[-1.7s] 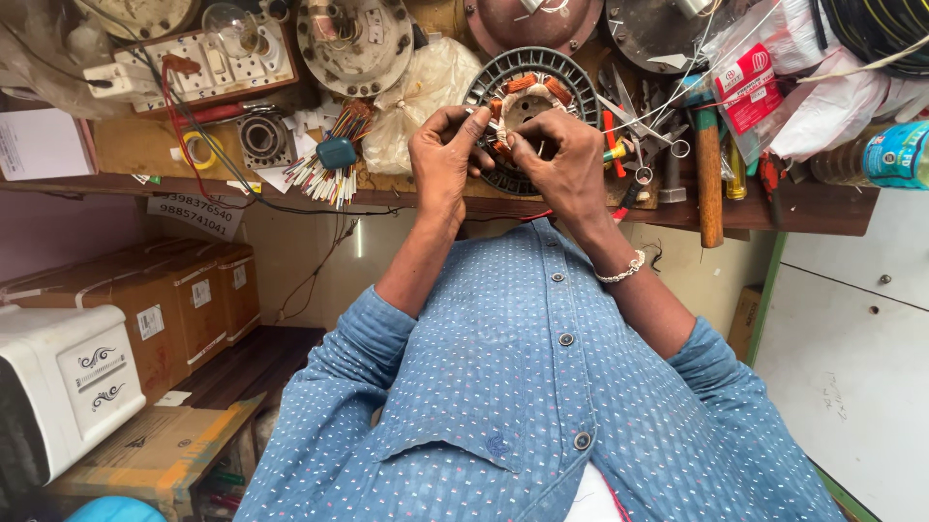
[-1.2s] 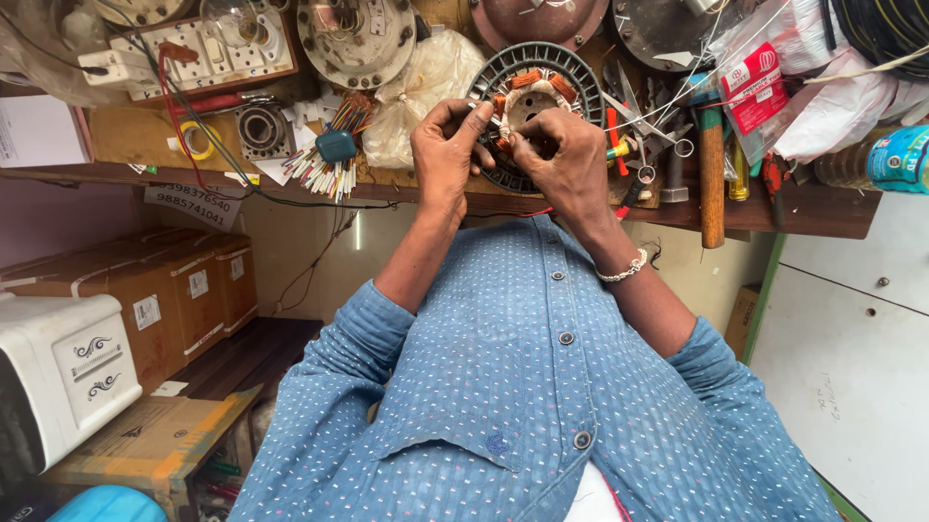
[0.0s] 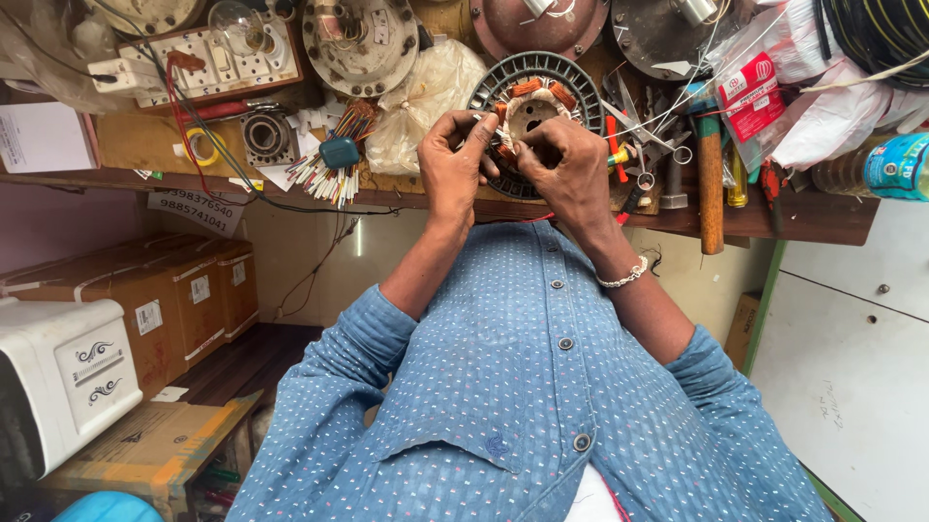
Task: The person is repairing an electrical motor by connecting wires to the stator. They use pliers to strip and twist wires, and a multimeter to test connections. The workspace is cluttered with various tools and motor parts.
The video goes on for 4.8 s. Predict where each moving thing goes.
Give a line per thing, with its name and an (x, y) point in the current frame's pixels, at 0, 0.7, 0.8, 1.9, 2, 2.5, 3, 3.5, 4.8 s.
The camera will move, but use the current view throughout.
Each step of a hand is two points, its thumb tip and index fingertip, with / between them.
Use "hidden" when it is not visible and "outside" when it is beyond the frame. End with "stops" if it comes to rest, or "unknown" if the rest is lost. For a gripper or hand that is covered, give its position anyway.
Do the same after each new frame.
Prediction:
short white insulation sleeve: (498, 130) (501, 132) (500, 132) (501, 133) (501, 133) (501, 133) (498, 132) (509, 141) (527, 149)
left hand: (491, 118)/(492, 122) (493, 120)/(492, 122) (492, 120)/(491, 123) (494, 121)/(493, 123) (494, 121)/(492, 123) (493, 121)/(492, 124) (501, 127)/(499, 125) (506, 134)/(505, 131) (522, 147)/(519, 140)
right hand: (521, 146)/(525, 142) (520, 149)/(526, 144) (519, 149)/(526, 145) (520, 149)/(529, 147) (520, 149)/(529, 147) (520, 150)/(527, 147) (526, 151)/(531, 137) (526, 155)/(531, 142) (535, 161)/(537, 147)

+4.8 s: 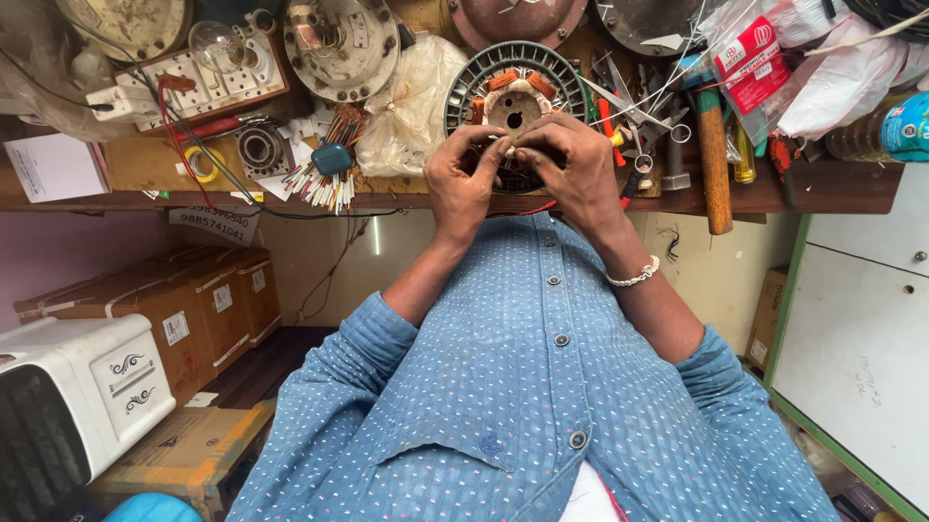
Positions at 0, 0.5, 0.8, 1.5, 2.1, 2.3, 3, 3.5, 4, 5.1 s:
short white insulation sleeve: (511, 142) (511, 144) (513, 144) (549, 120) (570, 120) (570, 120) (570, 120) (570, 120) (570, 120) hidden
left hand: (505, 141)/(502, 133) (500, 140)/(499, 130) (503, 136)/(504, 125) (545, 130)/(543, 115) (521, 111)/(519, 100) (514, 152)/(510, 140) (513, 155)/(513, 145) (537, 171)/(541, 156) (537, 170)/(539, 157) (480, 144)/(479, 135)
right hand: (519, 154)/(520, 140) (524, 157)/(526, 149) (524, 160)/(525, 150) (545, 136)/(552, 125) (579, 135)/(573, 132) (636, 154)/(621, 159) (600, 189)/(589, 179) (589, 169)/(584, 162) (705, 140)/(692, 140) (489, 150)/(487, 132)

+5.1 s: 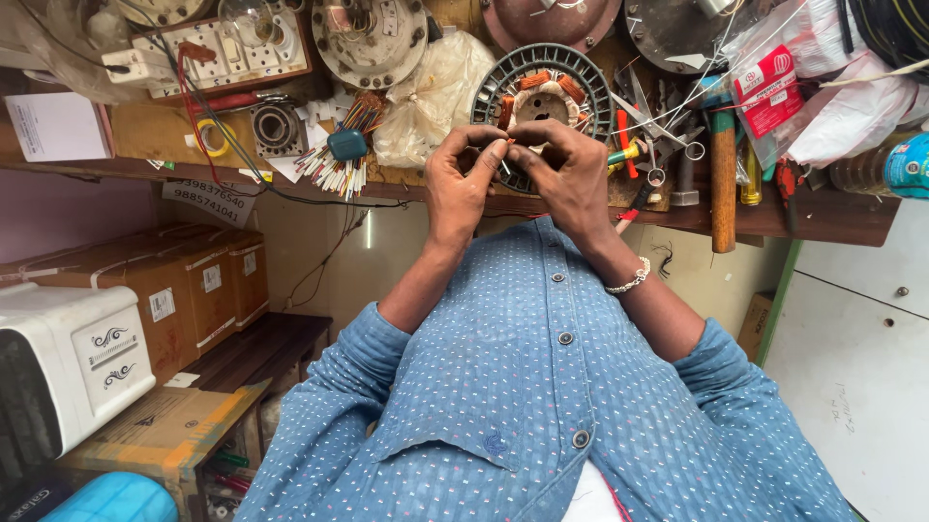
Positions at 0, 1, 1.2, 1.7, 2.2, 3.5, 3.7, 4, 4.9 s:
short white insulation sleeve: (505, 167) (500, 134) (500, 134) (500, 134) (509, 128) (525, 145) (528, 142) (548, 150) (584, 126)
left hand: (502, 143)/(502, 134) (486, 116)/(450, 89) (487, 115)/(450, 88) (488, 116)/(452, 88) (495, 118)/(451, 85) (514, 143)/(512, 125) (515, 138)/(516, 130) (531, 146)/(528, 133) (531, 147)/(531, 138)
right hand: (511, 149)/(512, 132) (525, 152)/(532, 152) (524, 152)/(531, 152) (522, 148)/(527, 149) (539, 146)/(540, 138) (530, 155)/(533, 142) (528, 153)/(534, 139) (537, 153)/(540, 136) (541, 167)/(542, 155)

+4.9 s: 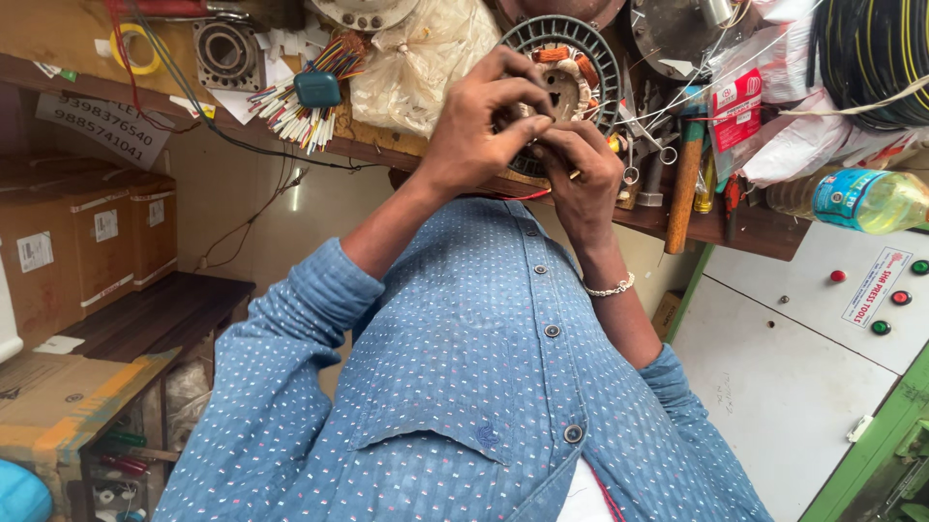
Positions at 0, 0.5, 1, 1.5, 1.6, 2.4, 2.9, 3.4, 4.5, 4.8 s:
short white insulation sleeve: (590, 109) (607, 100) (589, 111) (588, 112) (593, 114) hidden hidden hidden hidden hidden
left hand: (537, 123)/(538, 113) (488, 113)/(490, 102) (514, 136)/(518, 122) (560, 141)/(568, 120) (569, 142)/(589, 111) (574, 151)/(591, 116) (576, 148)/(584, 123) (588, 145)/(591, 121) stops
right hand: (540, 147)/(544, 134) (637, 103)/(623, 94) (611, 103)/(614, 103) (614, 109)/(608, 112) (616, 111)/(609, 113) (612, 115)/(602, 112) (624, 122)/(616, 120) (631, 128)/(622, 127) (632, 177)/(629, 176) (628, 148)/(625, 142)

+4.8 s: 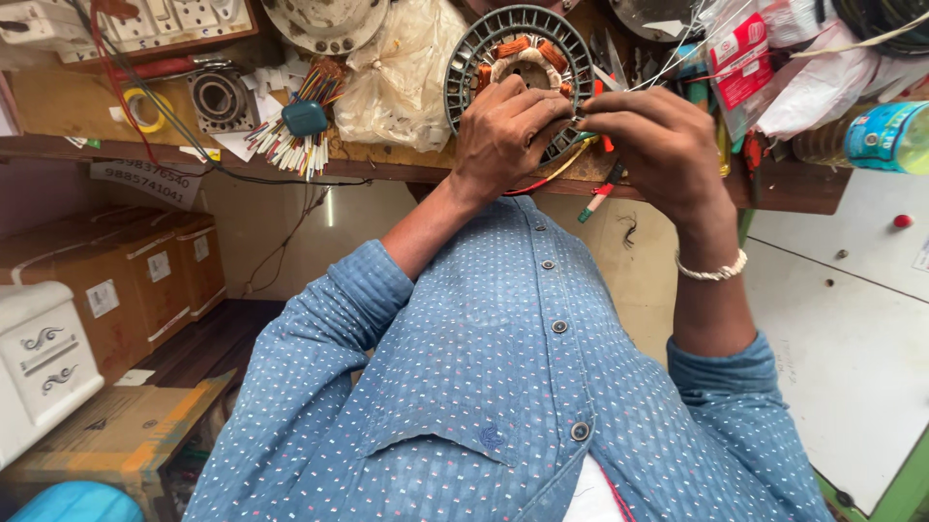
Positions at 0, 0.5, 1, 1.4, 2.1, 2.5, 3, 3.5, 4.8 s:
right hand: (606, 125)/(601, 120) (580, 114)/(587, 115) (616, 106)/(623, 90) (593, 117)/(586, 110) (595, 118)/(610, 94) (576, 131)/(583, 126) (595, 114)/(603, 101) (591, 118)/(586, 123) (581, 127)/(588, 118)

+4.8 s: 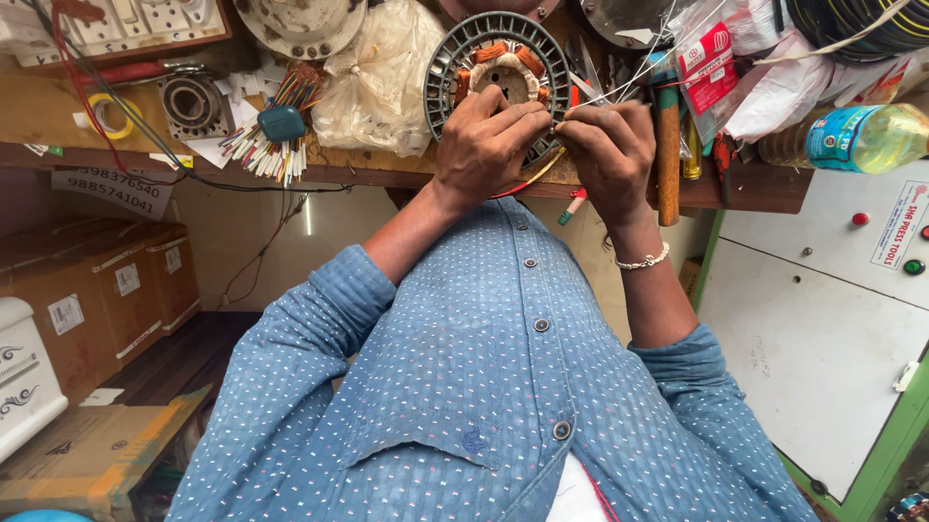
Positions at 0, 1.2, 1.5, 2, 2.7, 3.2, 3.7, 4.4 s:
right hand: (558, 130)/(566, 122) (589, 110)/(568, 121) (562, 125)/(567, 117) (579, 110)/(569, 117) (563, 126)/(561, 138) (560, 119)/(563, 111) (574, 119)/(552, 139) (563, 122)/(555, 132)

